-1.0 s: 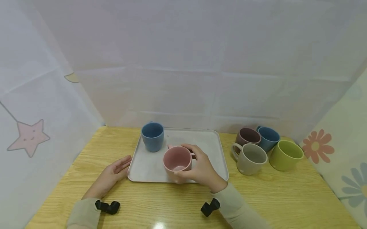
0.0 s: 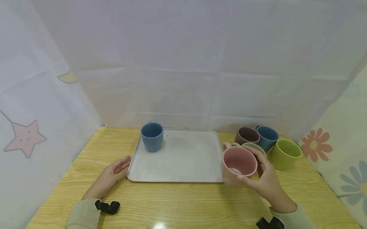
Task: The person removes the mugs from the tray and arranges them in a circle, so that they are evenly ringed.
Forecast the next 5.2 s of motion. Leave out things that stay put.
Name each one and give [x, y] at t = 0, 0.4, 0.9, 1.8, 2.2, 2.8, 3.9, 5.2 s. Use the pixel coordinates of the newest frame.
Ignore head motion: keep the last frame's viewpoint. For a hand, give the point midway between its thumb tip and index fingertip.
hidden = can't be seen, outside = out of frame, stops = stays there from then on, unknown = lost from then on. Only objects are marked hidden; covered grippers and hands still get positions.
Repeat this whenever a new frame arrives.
pink mug: [239, 165] [269, 166] [286, 172] [274, 176] [273, 177] [267, 179] stops
right hand: [237, 161] [268, 162] [286, 167] [273, 172] [273, 174] [268, 175] [246, 155] [154, 136]

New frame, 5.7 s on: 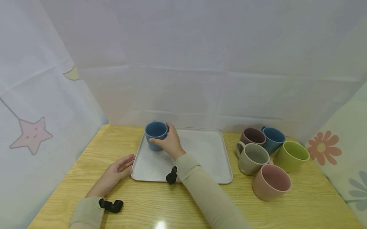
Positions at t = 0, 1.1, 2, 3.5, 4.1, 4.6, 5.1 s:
blue mug: [156, 135] [161, 141] [185, 148] [282, 150] [321, 166] [322, 179] [309, 182]
right hand: [154, 131] [157, 135] [182, 140] [284, 143] [324, 158] [329, 175] [311, 177]

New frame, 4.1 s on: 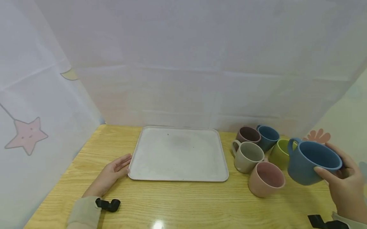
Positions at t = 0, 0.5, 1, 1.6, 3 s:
blue mug: [313, 163] [314, 176] [302, 178] [297, 181] [294, 179]
right hand: [316, 155] [321, 171] [304, 173] [298, 175] [306, 173]

